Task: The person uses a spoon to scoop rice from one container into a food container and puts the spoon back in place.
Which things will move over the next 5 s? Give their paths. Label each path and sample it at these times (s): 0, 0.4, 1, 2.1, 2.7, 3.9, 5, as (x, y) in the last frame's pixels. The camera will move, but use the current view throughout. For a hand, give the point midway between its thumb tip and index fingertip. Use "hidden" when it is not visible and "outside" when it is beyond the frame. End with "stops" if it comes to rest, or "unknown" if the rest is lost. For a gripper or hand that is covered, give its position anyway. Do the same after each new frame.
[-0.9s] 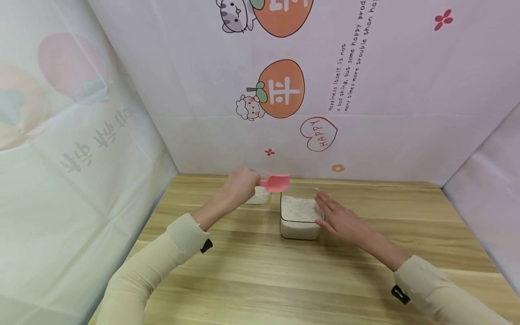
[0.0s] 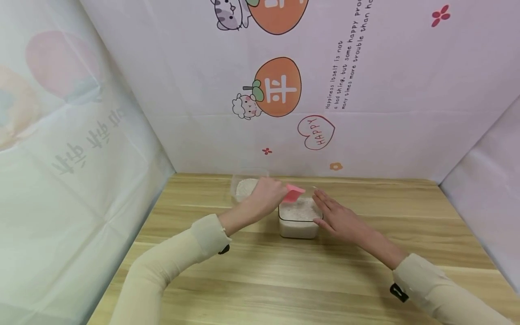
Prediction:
pink plastic scoop: (293, 192) (301, 200) (298, 208) (293, 209) (293, 208) (284, 199) (272, 190)
left hand: (295, 190) (296, 199) (295, 201) (280, 206) (279, 208) (269, 204) (257, 197)

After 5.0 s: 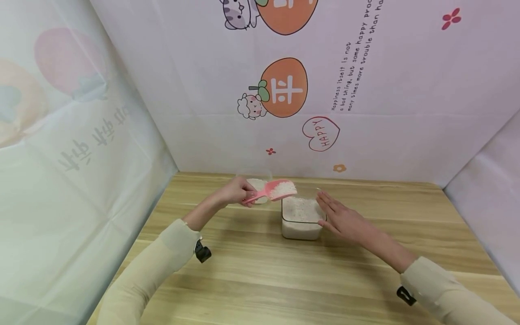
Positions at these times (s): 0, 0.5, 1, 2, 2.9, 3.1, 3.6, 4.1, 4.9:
pink plastic scoop: (276, 190) (267, 187) (257, 183) (245, 181) stops
left hand: (261, 197) (253, 193) (245, 192) (235, 189) stops

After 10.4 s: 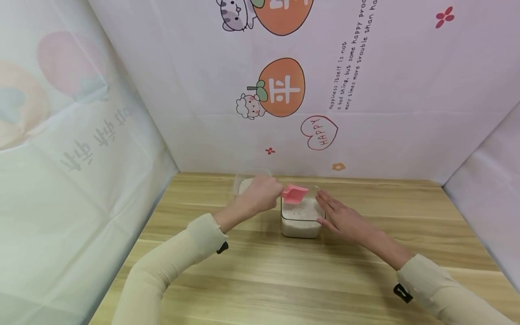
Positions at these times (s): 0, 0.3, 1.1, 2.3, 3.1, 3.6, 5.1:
pink plastic scoop: (293, 194) (303, 199) (298, 208) (294, 208) (290, 203) (287, 199) (256, 185)
left hand: (277, 195) (296, 201) (293, 197) (283, 205) (274, 203) (270, 201) (241, 192)

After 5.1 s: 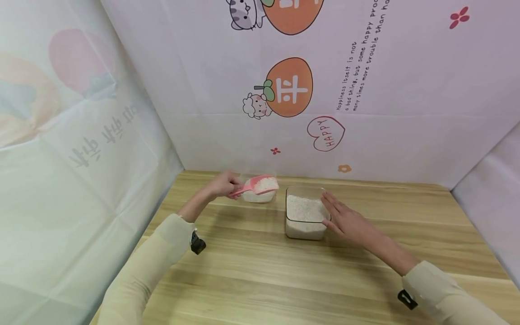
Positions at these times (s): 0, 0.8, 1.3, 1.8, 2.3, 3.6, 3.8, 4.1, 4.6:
pink plastic scoop: (261, 185) (244, 183) (243, 184) (241, 183) (239, 184) (236, 181) stops
left hand: (246, 191) (233, 189) (232, 188) (229, 188) (228, 187) (224, 185) stops

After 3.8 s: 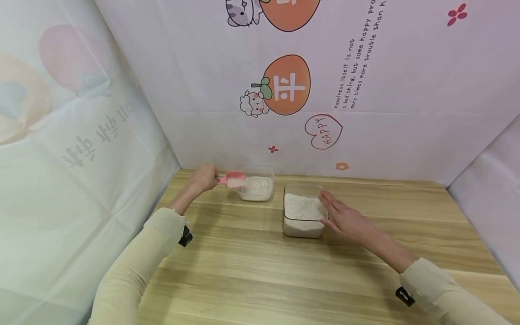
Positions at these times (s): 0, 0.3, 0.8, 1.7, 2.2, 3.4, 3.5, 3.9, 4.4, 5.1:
pink plastic scoop: (233, 180) (234, 180) (233, 179) (233, 177) (233, 176) (237, 172) (238, 171) (246, 170) (269, 177) (295, 188)
left hand: (222, 184) (222, 183) (221, 181) (221, 179) (223, 178) (227, 177) (227, 178) (236, 178) (253, 182) (285, 190)

